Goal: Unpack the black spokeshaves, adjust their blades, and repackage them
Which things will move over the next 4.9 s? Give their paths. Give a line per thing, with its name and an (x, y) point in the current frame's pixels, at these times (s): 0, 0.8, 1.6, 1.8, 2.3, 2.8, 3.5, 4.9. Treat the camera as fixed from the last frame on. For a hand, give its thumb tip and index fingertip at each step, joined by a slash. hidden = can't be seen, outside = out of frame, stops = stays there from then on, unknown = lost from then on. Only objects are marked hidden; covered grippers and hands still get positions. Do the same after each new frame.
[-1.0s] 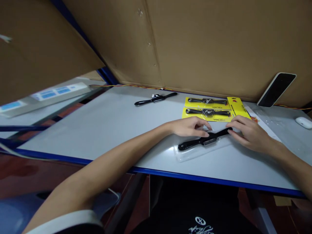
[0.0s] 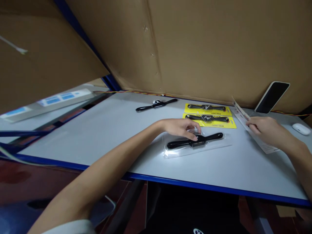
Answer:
black spokeshave: (197, 140) (196, 141) (188, 131) (188, 132) (191, 136) (198, 128) (199, 131) hidden
clear plastic blister shell: (197, 147) (197, 148) (188, 138) (188, 138) (190, 141) (197, 133) (196, 138) hidden
yellow and white backing card: (245, 118) (258, 118) (247, 129) (245, 131) (238, 138) (238, 134) (230, 135) (217, 142)
left hand: (197, 141)/(199, 137) (197, 142)/(199, 138) (188, 130)/(188, 127) (188, 130)/(188, 127) (192, 136)/(185, 131) (194, 116)/(189, 118) (195, 117)/(191, 124) (196, 115)/(193, 124)
right hand: (249, 124)/(243, 128) (253, 119)/(257, 126) (229, 135)/(231, 117) (228, 139)/(227, 121) (223, 148)/(219, 125) (231, 143)/(228, 118) (226, 144)/(223, 120) (226, 138)/(226, 133)

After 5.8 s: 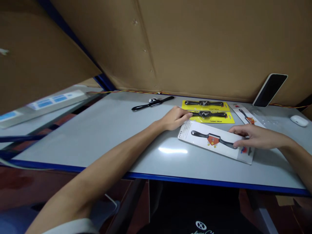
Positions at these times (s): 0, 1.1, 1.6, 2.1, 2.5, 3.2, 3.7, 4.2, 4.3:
yellow and white backing card: (214, 140) (207, 114) (205, 111) stops
black spokeshave: (155, 103) (155, 103) (155, 103) (155, 103) (155, 103) (155, 103) (156, 101) (159, 95) (162, 90)
clear plastic blister shell: (271, 122) (271, 122) (271, 122) (271, 122) (272, 126) (273, 129) (272, 133) (263, 116) (258, 108)
yellow and white backing card: (249, 119) (249, 119) (249, 119) (256, 126) (257, 114) (213, 153) stops
left hand: (194, 116)/(182, 121) (187, 100)/(184, 107) (181, 105)/(182, 109) (157, 92)/(157, 95) (145, 91)/(144, 93) (150, 102)/(142, 105) (152, 106)/(146, 106) (155, 100)/(151, 103) (156, 96)/(153, 99)
right hand: (233, 146)/(230, 142) (227, 120)/(229, 124) (231, 115)/(225, 110) (242, 120)/(244, 118) (260, 113)/(258, 116) (261, 111)/(267, 117) (257, 121)/(260, 116) (258, 113)/(258, 111) (259, 108)/(257, 105)

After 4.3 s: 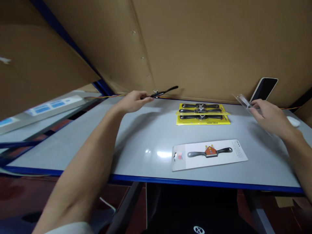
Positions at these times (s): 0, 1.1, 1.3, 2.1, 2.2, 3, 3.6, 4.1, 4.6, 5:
black spokeshave: (156, 94) (210, 127) (212, 129) (226, 126) (227, 127) (207, 127) (204, 128) (205, 128) (206, 140) (204, 143)
clear plastic blister shell: (251, 109) (209, 124) (209, 126) (222, 127) (223, 129) (207, 132) (204, 132) (204, 132) (205, 150) (206, 150)
yellow and white backing card: (210, 154) (210, 154) (210, 154) (210, 154) (210, 154) (210, 153) (216, 147) (237, 158) (245, 152) (245, 149)
left hand: (153, 100)/(150, 103) (206, 131)/(199, 128) (209, 132)/(202, 131) (193, 116)/(185, 119) (199, 122)/(194, 116) (187, 122)/(185, 123) (188, 123)/(176, 129) (196, 133)/(203, 127) (198, 156)/(210, 146) (204, 166)/(216, 146)
right hand: (251, 110)/(250, 106) (222, 133)/(213, 119) (226, 129)/(215, 118) (230, 133)/(220, 124) (230, 135)/(220, 129) (222, 136)/(227, 143) (215, 153)/(208, 152) (221, 163)/(212, 142) (237, 164)/(221, 149) (238, 158)/(224, 146)

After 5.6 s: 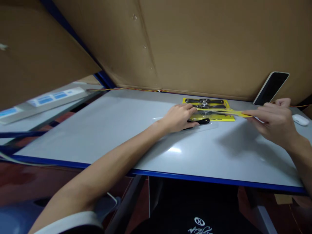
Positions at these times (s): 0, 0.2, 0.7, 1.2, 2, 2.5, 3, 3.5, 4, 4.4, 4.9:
black spokeshave: (191, 121) (190, 120) (191, 120) (191, 120) (193, 126) (193, 127) (193, 127) (193, 133) (195, 132) (203, 129) (191, 130)
clear plastic blister shell: (191, 127) (190, 126) (191, 126) (191, 126) (194, 133) (194, 133) (193, 133) (191, 139) (193, 137) (200, 136) (190, 138)
yellow and white backing card: (239, 114) (242, 111) (232, 94) (231, 114) (240, 123) (244, 126) (242, 127) (233, 135) (235, 132) (235, 124) (224, 126)
left hand: (197, 123)/(195, 113) (195, 121)/(193, 112) (195, 120)/(193, 113) (195, 119)/(194, 113) (199, 124)/(196, 121) (200, 125)/(195, 123) (199, 126)/(195, 122) (203, 120)/(202, 123) (199, 116)/(195, 121) (193, 120)/(187, 125) (198, 116)/(195, 124)
right hand: (247, 113)/(241, 116) (255, 114)/(242, 110) (251, 110)/(244, 98) (243, 123)/(236, 120) (239, 129)/(232, 119) (237, 136)/(234, 120) (235, 137)/(234, 121) (219, 144)/(221, 125) (229, 141)/(223, 121) (254, 129)/(247, 117) (245, 130)/(236, 108)

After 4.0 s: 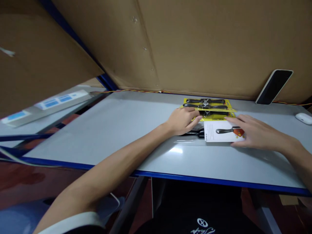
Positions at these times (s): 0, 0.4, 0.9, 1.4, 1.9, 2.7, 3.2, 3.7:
black spokeshave: (196, 132) (205, 129) (192, 130) hidden hidden hidden hidden hidden
clear plastic blister shell: (195, 138) (202, 136) (192, 139) hidden hidden hidden hidden hidden
yellow and white backing card: (236, 132) (237, 123) (226, 126) (220, 126) (223, 125) (221, 125) (220, 123) (216, 125)
left hand: (200, 116)/(196, 121) (195, 120)/(188, 125) (199, 116)/(197, 124) (201, 116)/(197, 123) (195, 126)/(197, 127) (192, 123)/(195, 122) (191, 123)/(194, 120) (186, 119)/(191, 117)
right hand: (231, 141)/(225, 120) (256, 129)/(250, 116) (247, 130)/(238, 108) (238, 132)/(234, 113) (240, 132)/(237, 114) (240, 132)/(237, 115) (241, 132)/(238, 117) (245, 130)/(237, 127)

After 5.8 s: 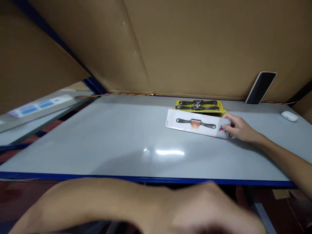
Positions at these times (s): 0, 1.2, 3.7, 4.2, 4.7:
black spokeshave: hidden (176, 132) (191, 129) stops
clear plastic blister shell: hidden (173, 135) (191, 134) stops
yellow and white backing card: (197, 124) (215, 130) (275, 131) stops
right hand: (220, 127)/(223, 125) (238, 126)/(242, 129) (231, 115)/(223, 112) (229, 118)/(221, 115) (211, 134)/(207, 134)

